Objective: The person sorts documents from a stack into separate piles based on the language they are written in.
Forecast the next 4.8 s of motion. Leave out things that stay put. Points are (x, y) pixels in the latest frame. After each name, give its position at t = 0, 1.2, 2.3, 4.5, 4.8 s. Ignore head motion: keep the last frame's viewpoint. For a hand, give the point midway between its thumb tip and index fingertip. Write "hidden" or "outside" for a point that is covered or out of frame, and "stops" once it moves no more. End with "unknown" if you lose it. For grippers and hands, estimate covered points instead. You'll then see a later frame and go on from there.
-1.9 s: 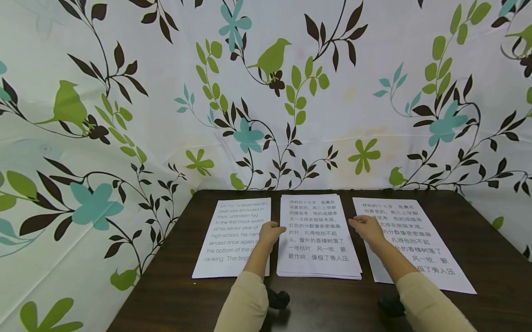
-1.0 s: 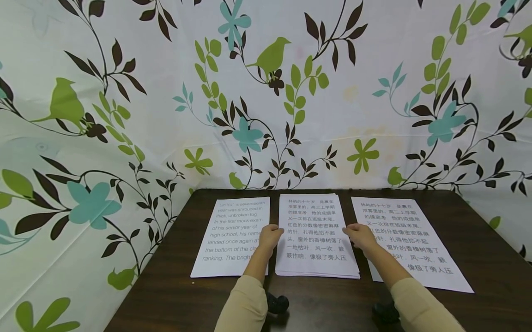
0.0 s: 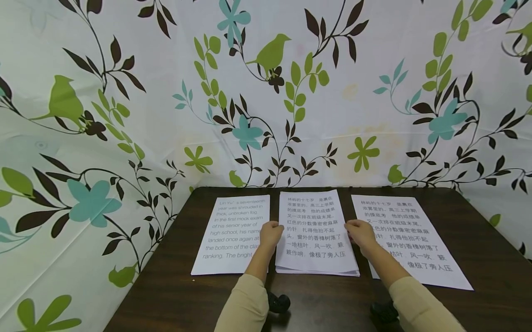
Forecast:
white sheet with Chinese text: (313, 227) (315, 226) (341, 212) (411, 222) (408, 231)
left hand: (278, 228) (278, 240) (302, 224) (374, 230) (374, 238)
right hand: (347, 226) (351, 238) unknown

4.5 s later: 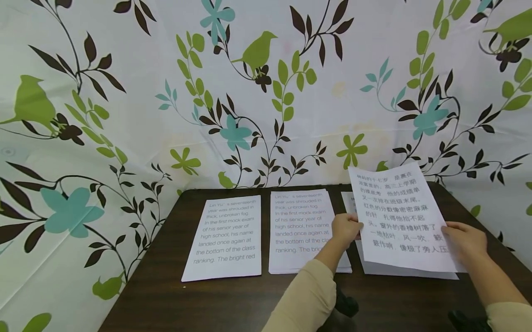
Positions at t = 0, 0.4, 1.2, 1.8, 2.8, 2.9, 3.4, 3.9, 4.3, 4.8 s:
white sheet with Chinese text: (399, 218) (396, 226) (392, 230) stops
left hand: (364, 227) (364, 235) (359, 244) (358, 247) (359, 239) (358, 236) (337, 225) (311, 216) (293, 213) (275, 220)
right hand: (451, 228) (445, 235) (440, 240) (442, 243) (446, 233) (445, 231) (426, 213) (402, 202) (384, 200) (358, 207)

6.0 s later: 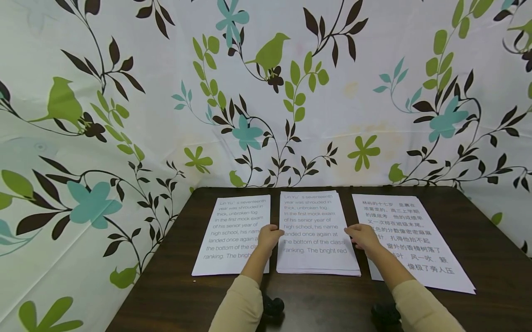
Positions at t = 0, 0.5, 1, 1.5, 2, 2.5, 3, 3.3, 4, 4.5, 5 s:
white sheet with English text: (315, 229) (314, 228) (314, 230) (312, 228) (306, 222) (293, 216) (278, 215) (267, 215) (244, 218) (236, 226) (239, 233)
left hand: (278, 233) (276, 231) (279, 240) (278, 242) (270, 238) (256, 232) (238, 233) (227, 234) (202, 236) (194, 242) (197, 247)
right hand: (348, 232) (350, 229) (348, 237) (346, 238) (341, 234) (326, 229) (308, 229) (298, 229) (273, 232) (266, 239) (263, 243)

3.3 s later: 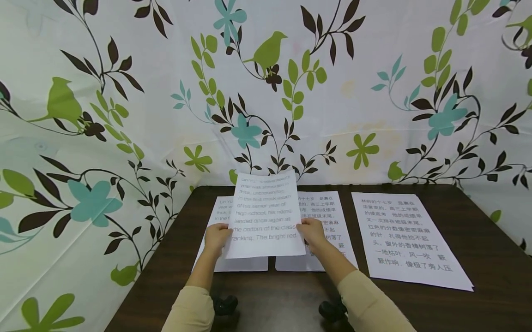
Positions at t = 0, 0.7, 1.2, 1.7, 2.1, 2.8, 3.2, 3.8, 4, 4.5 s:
white sheet with English text: (266, 213) (243, 216) (235, 224) (238, 231) stops
left hand: (226, 232) (201, 234) (193, 240) (197, 245) (197, 246) (194, 245) (192, 241) (203, 227) (209, 223) (224, 217)
right hand: (296, 227) (272, 230) (264, 237) (262, 241) (262, 245) (261, 244) (268, 238) (279, 226) (285, 224) (305, 218)

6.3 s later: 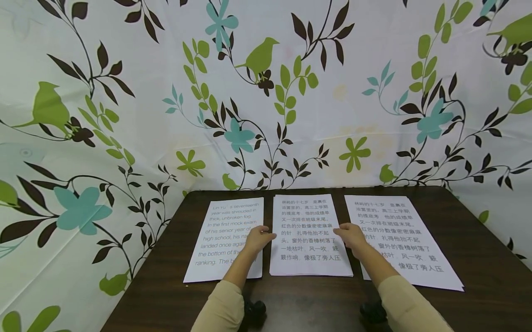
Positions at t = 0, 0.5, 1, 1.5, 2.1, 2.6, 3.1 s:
white sheet with Chinese text: (308, 231) (307, 231) (306, 231) (305, 233) (304, 232) (306, 228) (314, 222)
left hand: (270, 235) (273, 238) (272, 236) (268, 238) (270, 247) (271, 247) (278, 241)
right hand: (338, 232) (339, 234) (337, 231) (339, 233) (337, 241) (341, 242) (350, 236)

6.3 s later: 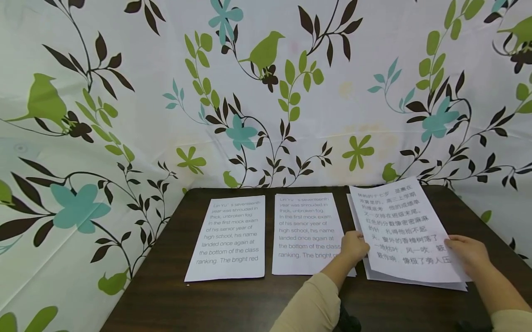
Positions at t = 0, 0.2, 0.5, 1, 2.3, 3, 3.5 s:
left hand: (368, 247) (366, 248) (366, 253) (361, 250) (341, 234) (315, 225) (294, 223)

